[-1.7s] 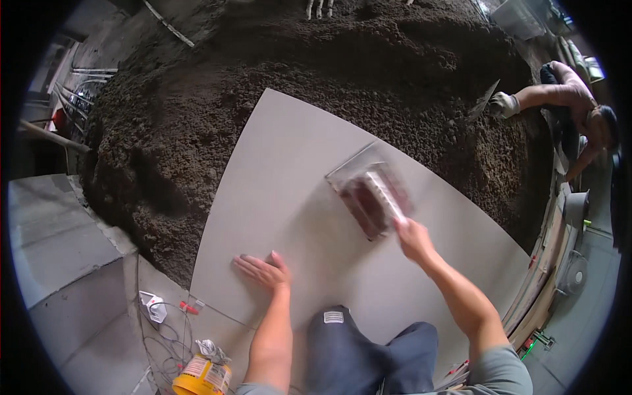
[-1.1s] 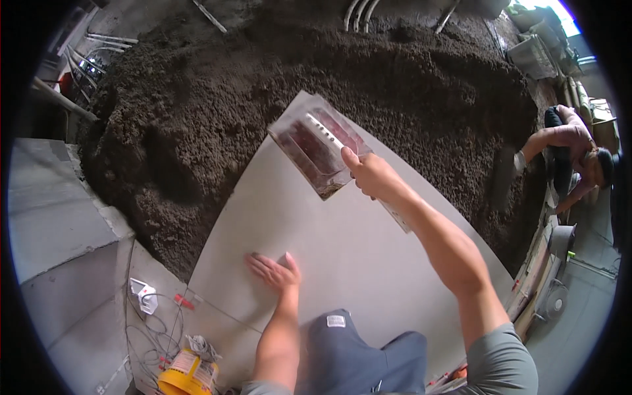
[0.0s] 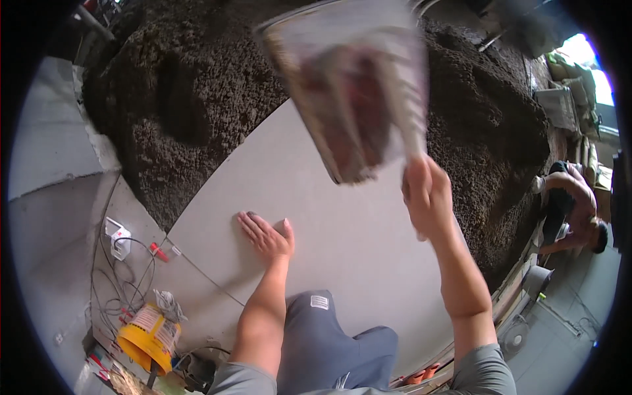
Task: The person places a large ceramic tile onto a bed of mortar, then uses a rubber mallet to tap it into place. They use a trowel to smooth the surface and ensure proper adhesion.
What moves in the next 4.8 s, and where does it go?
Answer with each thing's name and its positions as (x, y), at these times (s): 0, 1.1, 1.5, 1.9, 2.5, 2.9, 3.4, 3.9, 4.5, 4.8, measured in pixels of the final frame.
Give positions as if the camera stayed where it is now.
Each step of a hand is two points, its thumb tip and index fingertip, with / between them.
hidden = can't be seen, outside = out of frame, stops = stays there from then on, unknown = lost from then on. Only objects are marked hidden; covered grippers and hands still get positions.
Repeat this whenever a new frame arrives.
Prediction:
rubber tile beater with white handle: (354, 99) (331, 206) (354, 156) (225, 190) (186, 235) (197, 212) (448, 218) (408, 259) (413, 275) (403, 280)
left hand: (283, 220)/(248, 212) (228, 247)/(205, 262) (231, 250)/(208, 267) (231, 251)/(208, 266) (234, 257)/(212, 268) (230, 253)/(205, 265) (211, 249)/(192, 260) (246, 252)/(226, 244) (285, 281)/(275, 270) (305, 320)/(302, 310)
right hand: (404, 162)/(398, 183) (347, 224)/(357, 238) (355, 247)/(356, 254) (291, 239)/(305, 252) (241, 268)/(258, 259) (266, 260)/(285, 260) (445, 274)/(431, 279) (407, 273)/(394, 282) (402, 275)/(392, 273) (338, 343)/(332, 339)

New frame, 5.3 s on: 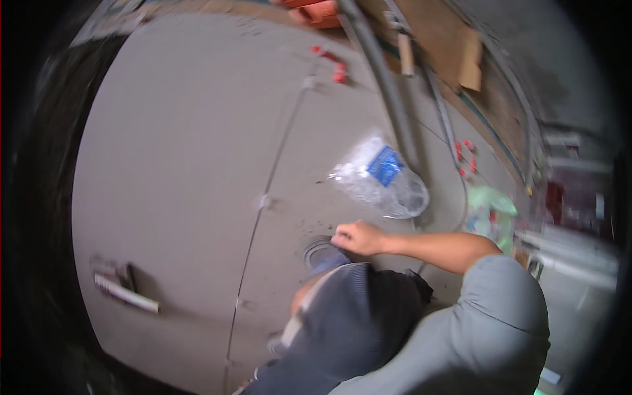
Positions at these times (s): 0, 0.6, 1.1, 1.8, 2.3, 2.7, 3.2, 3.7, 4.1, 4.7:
height gauge with blue round base and ruler: hidden (378, 376) (378, 376) (378, 376) (393, 379) outside (256, 389) (244, 384) (245, 385) (239, 394)
left hand: (252, 305)/(252, 307) (354, 339)/(358, 338) (366, 330)/(360, 329) (383, 366)/(384, 373) (397, 378)/(403, 380) outside (260, 386)/(257, 377) (255, 381)/(262, 374) (243, 376)/(254, 388) (233, 376)/(233, 384)
right hand: (336, 238)/(342, 235) (188, 262)/(197, 250) (210, 314)/(209, 302) (205, 283)/(203, 271) (242, 290)/(242, 278) (241, 295)/(242, 284) (277, 274)/(285, 264) stops

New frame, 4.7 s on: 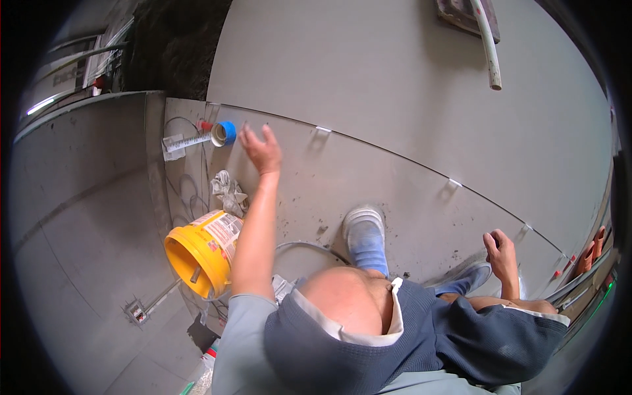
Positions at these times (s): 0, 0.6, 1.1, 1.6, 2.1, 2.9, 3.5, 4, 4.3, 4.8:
height gauge with blue round base and ruler: (222, 134) (222, 134) (216, 136) (222, 63) (249, 53) (530, 28) (569, 46) (571, 51) (572, 97) (530, 222)
left hand: (260, 127)/(239, 126) (269, 153)/(240, 156) (223, 124)/(201, 139) (239, 53)/(202, 74) (245, 57)/(224, 62) (542, 46)/(527, 23) (579, 67)/(563, 34) (580, 71)/(567, 45) (576, 115)/(567, 85) (509, 232)/(524, 198)
right hand: (486, 233)/(488, 243) (484, 228)/(487, 237) (536, 198)/(542, 205) (530, 244)/(535, 252) (529, 229)/(529, 242) (567, 161)/(578, 175) unknown

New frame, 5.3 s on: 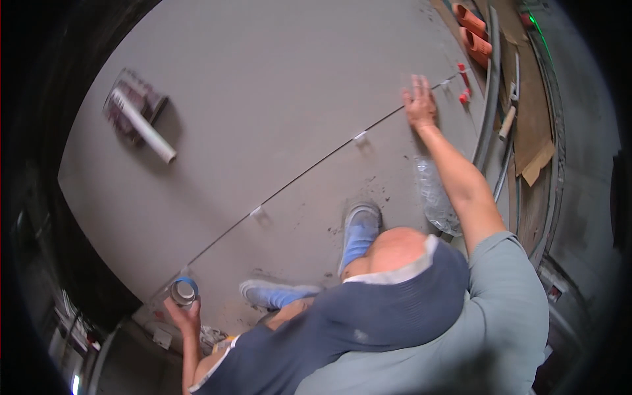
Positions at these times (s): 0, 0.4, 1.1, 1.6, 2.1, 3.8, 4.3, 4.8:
rubber tile beater with white handle: (133, 108) (133, 108) (146, 119) (173, 141) (184, 139) hidden hidden outside
height gauge with blue round base and ruler: (184, 290) (210, 308) (203, 310) stops
left hand: (199, 294)/(180, 284) (227, 308)/(221, 313) (193, 188)/(170, 204) (193, 187)/(170, 204) (194, 190)/(172, 206) (197, 163)/(167, 167) stops
right hand: (404, 90)/(415, 74) (203, 108)/(223, 91) (162, 112)/(189, 112) (193, 120)/(224, 119) (209, 122)/(239, 123) outside outside outside

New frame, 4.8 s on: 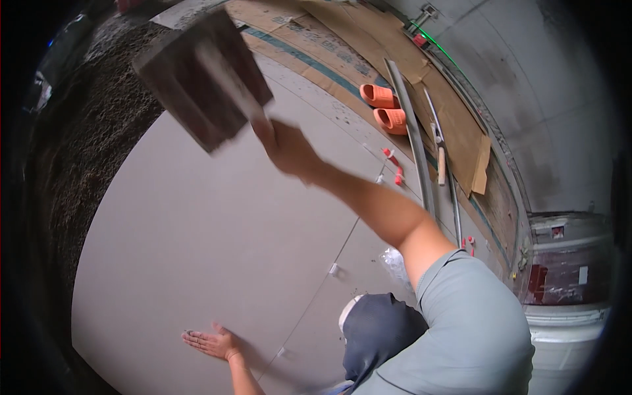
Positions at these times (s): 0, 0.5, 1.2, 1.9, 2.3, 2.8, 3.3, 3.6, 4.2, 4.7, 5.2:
rubber tile beater with white handle: (205, 81) (292, 148) (290, 190) (217, 292) (132, 298) (181, 315) (159, 330) (49, 323) (115, 307) (134, 234) (108, 275)
left hand: (211, 323)/(187, 331) (206, 321)/(183, 330) (209, 321)/(183, 327) (229, 366)/(201, 378) (225, 367)/(201, 379) (183, 383)/(173, 393) outside outside outside outside outside
right hand: (261, 127)/(274, 145) (339, 195)/(343, 210) (310, 201)/(320, 214) (246, 291)/(264, 284) (207, 322)/(227, 313) (190, 303)/(222, 303) (176, 329)/(199, 330) (62, 324)/(89, 328) (106, 296)/(130, 298) (145, 235)/(172, 242) (114, 274)/(136, 278)

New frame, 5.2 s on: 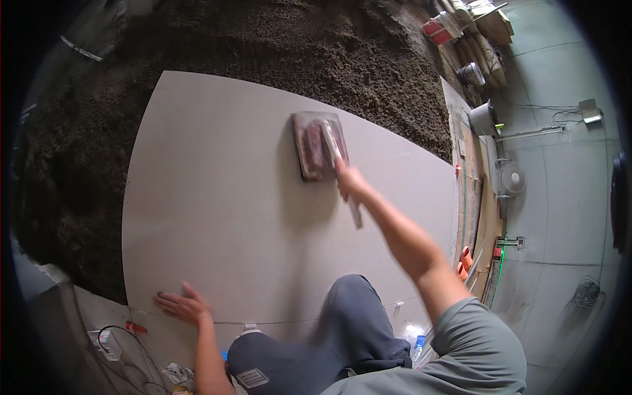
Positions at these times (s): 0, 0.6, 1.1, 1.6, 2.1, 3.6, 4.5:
rubber tile beater with white handle: (320, 146) (251, 106) (209, 101) (143, 134) (134, 153) (126, 243) (211, 126)
right hand: (335, 158)/(336, 181) (285, 96)/(289, 126) (239, 91)/(251, 120) (170, 109)/(192, 134) (161, 138)/(191, 162) (164, 218)/(196, 238) (233, 111)/(251, 134)

